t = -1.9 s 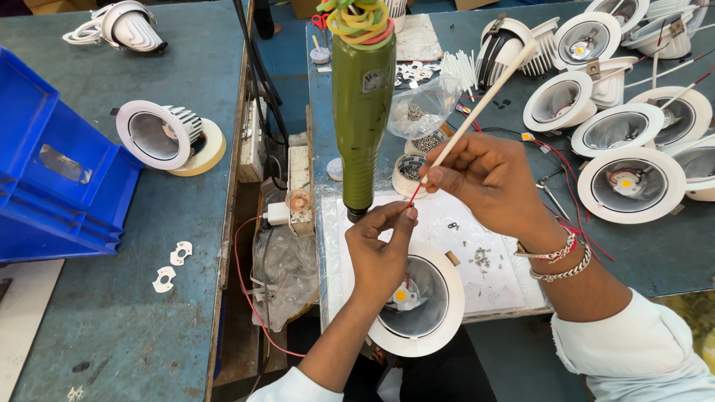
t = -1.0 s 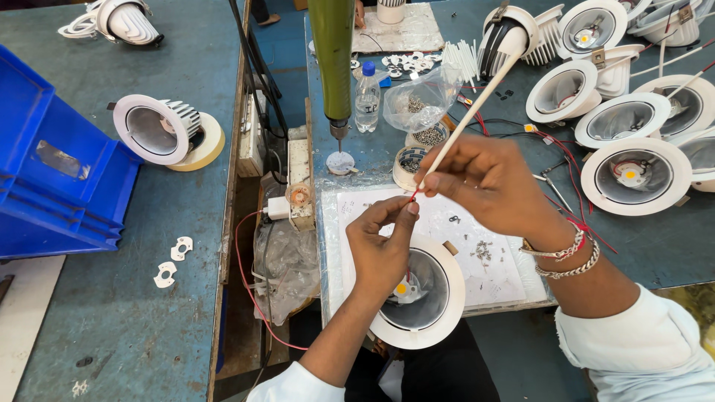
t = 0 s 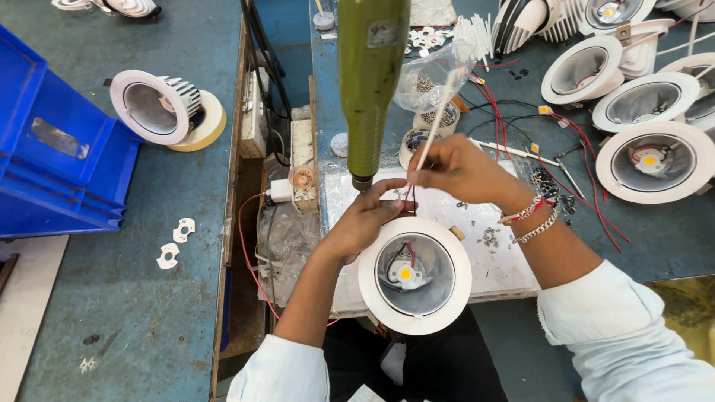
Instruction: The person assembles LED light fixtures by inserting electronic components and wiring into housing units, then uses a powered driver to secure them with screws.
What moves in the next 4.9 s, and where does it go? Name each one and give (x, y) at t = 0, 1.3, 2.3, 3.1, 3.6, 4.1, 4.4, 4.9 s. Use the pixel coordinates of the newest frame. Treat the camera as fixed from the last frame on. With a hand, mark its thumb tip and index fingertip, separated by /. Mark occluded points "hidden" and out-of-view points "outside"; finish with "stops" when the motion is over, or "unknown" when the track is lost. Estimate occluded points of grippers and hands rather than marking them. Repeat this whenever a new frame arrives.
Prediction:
white insulating sleeve tube: (436, 123) (421, 189) (417, 199) (413, 202) (417, 200) (421, 199) hidden hidden
red and black LED lead wires: (410, 197) (438, 149) (434, 150) (423, 152) (435, 156) (436, 166) (420, 167) (420, 167)
left hand: (400, 204)/(409, 186) (420, 269)/(405, 232) (412, 324)/(413, 273) (411, 325)/(408, 272) (413, 328)/(408, 272) (413, 323)/(406, 269) (412, 319)/(406, 266) (411, 321)/(404, 284)
right hand: (413, 180)/(414, 180) (414, 228)/(402, 220) (407, 240)/(406, 234) (409, 241)/(404, 236) (410, 245)/(403, 231) (418, 214)/(407, 184) (424, 260)/(415, 251) (409, 266)/(410, 261)

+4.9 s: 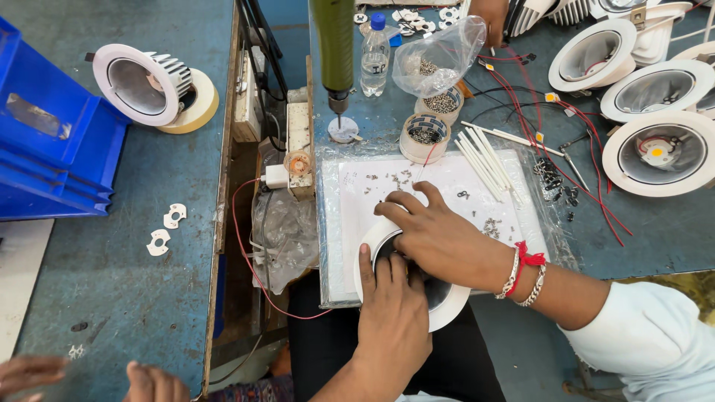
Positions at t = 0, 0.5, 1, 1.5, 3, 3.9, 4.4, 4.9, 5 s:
white insulating sleeve tube: hidden hidden (415, 196) (411, 192) (409, 186) (381, 183) stops
red and black LED lead wires: (429, 154) (429, 154) (429, 154) (422, 151) (420, 140) (384, 145) (396, 138) (389, 151) (392, 143)
left hand: (413, 313)/(406, 275) (416, 317)/(403, 274) (414, 315)/(402, 265) (414, 316)/(403, 265) (434, 345)/(398, 260) (421, 352)/(404, 255) (404, 331)/(400, 255) (428, 353)/(400, 258) (429, 353)/(398, 262)
right hand: (412, 258)/(413, 252) (413, 258)/(414, 253) (421, 239)/(409, 226) (419, 173)/(417, 162) (429, 149)/(424, 149) (392, 211)/(382, 214) (394, 211)/(387, 211) (394, 216)/(384, 213) (395, 217)/(384, 214)

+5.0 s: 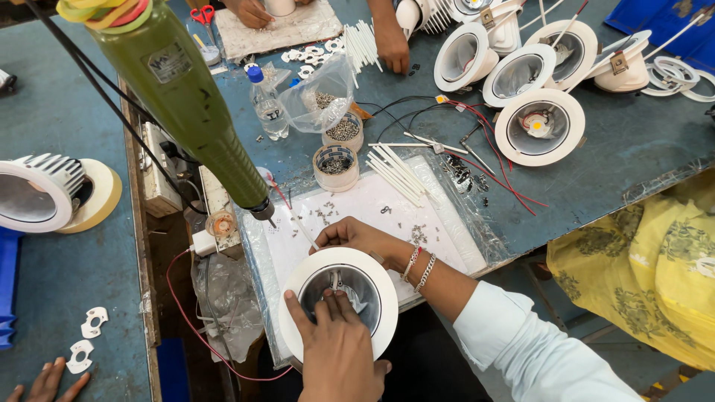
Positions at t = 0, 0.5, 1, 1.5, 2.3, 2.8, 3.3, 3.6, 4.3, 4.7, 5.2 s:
white round LED downlight housing: (338, 308) (336, 307) (337, 309) (338, 310) (337, 308) (342, 309) (339, 310) (337, 307) (308, 319) (331, 299) (359, 279)
white insulating sleeve tube: (304, 229) (306, 228) (324, 224) (332, 223) (329, 223) (329, 223) (329, 223) (324, 220) (299, 231) (314, 218) (339, 201)
red and black LED lead wires: (281, 195) (285, 189) (319, 181) (337, 177) (332, 178) (330, 178) (331, 177) (324, 174) (298, 180) (315, 177) (340, 168)
left hand: (382, 379)/(332, 300) (385, 374)/(332, 292) (377, 380)/(329, 292) (370, 373)/(337, 289) (366, 372)/(332, 291) (364, 364)/(342, 289) (362, 356)/(339, 287) (364, 357)/(335, 295) (343, 366)/(306, 301) (349, 350)/(326, 331) (364, 353)/(343, 326)
right hand: (321, 256)/(312, 255) (323, 256)/(315, 255) (334, 268)/(329, 261) (335, 267)/(325, 258) (329, 263)/(326, 257) (330, 264)/(325, 256) (328, 263)/(318, 252) (328, 190)/(337, 146) (313, 187)/(315, 172) (350, 207)/(347, 199) (367, 228)/(362, 230)

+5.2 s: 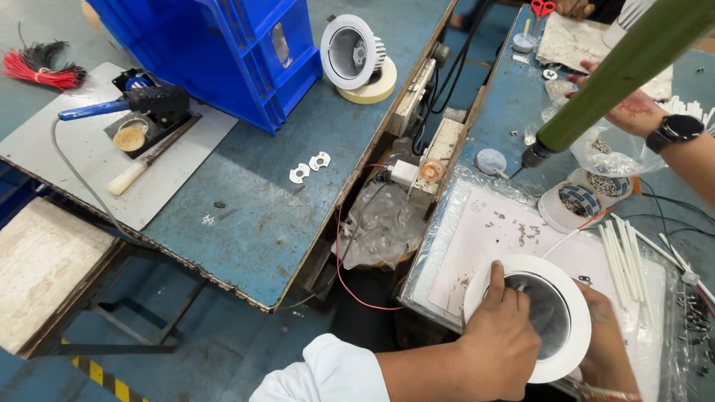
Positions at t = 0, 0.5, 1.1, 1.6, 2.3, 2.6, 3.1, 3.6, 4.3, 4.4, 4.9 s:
white round LED downlight housing: (528, 317) (530, 320) (527, 326) (509, 327) (515, 329) (516, 327) (536, 329) (539, 325) (534, 326) (535, 327) (529, 324)
white insulating sleeve tube: (559, 243) (559, 246) (559, 250) (558, 254) (564, 253) (567, 250) (580, 253) stops
red and black LED lead wires: (594, 220) (597, 220) (596, 223) (595, 226) (602, 226) (606, 223) (614, 226) stops
left hand: (511, 377)/(501, 337) (521, 365)/(505, 338) (521, 376)/(509, 345) (520, 368)/(525, 309) (514, 370)/(510, 323) (522, 382)/(525, 309) (533, 401)/(551, 324) (544, 360)/(548, 300) (538, 334)/(537, 289) (538, 334)/(539, 291) (532, 329)/(534, 289)
right hand: (561, 286)/(549, 282) (536, 272)/(527, 272) (536, 294)/(532, 297) (526, 289)/(527, 298) (528, 285)/(524, 284) (537, 275)/(531, 278) (631, 305)/(635, 299) (690, 342)/(691, 341) (688, 358)/(689, 355) (675, 353)/(679, 349) (618, 306)/(624, 299)

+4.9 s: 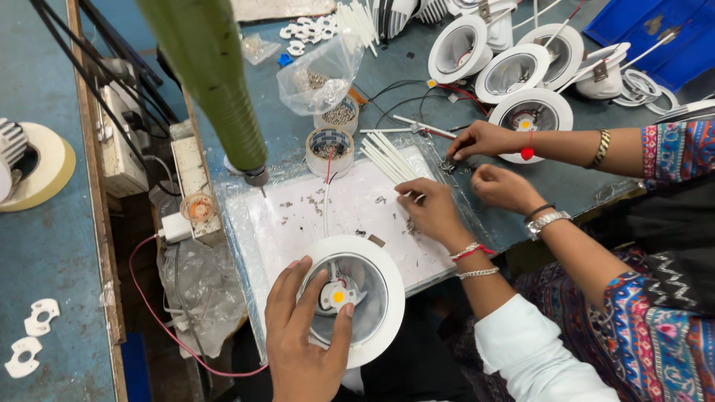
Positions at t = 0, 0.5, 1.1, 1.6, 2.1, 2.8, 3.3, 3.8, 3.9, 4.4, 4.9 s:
small black cable clip: hidden hidden hidden hidden hidden (397, 289) (336, 281) (346, 272) (345, 270) (340, 259) (345, 270)
left hand: (346, 308)/(322, 274) (343, 313)/(323, 279) (335, 319)/(318, 288) (330, 321)/(313, 292) (335, 308)/(320, 280) (393, 303)/(387, 280) (329, 285)/(328, 280) (339, 279)/(335, 270) (339, 275)/(334, 265) (335, 268)/(334, 259) (343, 279)/(346, 267)
right hand: (400, 199)/(399, 190) (445, 195)/(442, 187) (421, 150)/(417, 146) (423, 157)/(415, 153) (398, 194)/(390, 190) (410, 287)/(417, 279) (437, 224)/(439, 217) (417, 243)/(420, 240) (418, 237)/(419, 235) (360, 265)/(354, 266) (354, 268)/(348, 256)

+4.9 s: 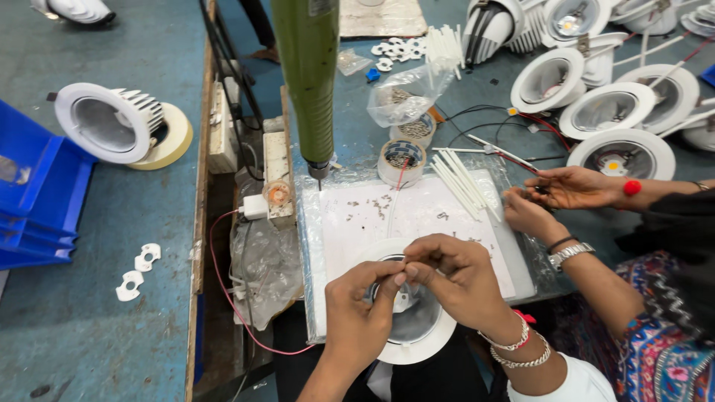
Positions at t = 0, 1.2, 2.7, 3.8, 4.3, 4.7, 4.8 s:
left hand: (401, 275)/(405, 265) (394, 271)/(394, 254) (394, 265)/(398, 258) (386, 262)/(391, 251) (391, 271)/(396, 244) (390, 259)/(391, 242) (388, 258)/(390, 243)
right hand: (412, 269)/(408, 257) (462, 253)/(461, 252) (411, 269)/(403, 261) (415, 269)/(408, 260) (399, 280)/(406, 274) (403, 276)/(405, 267) (402, 276)/(405, 266)

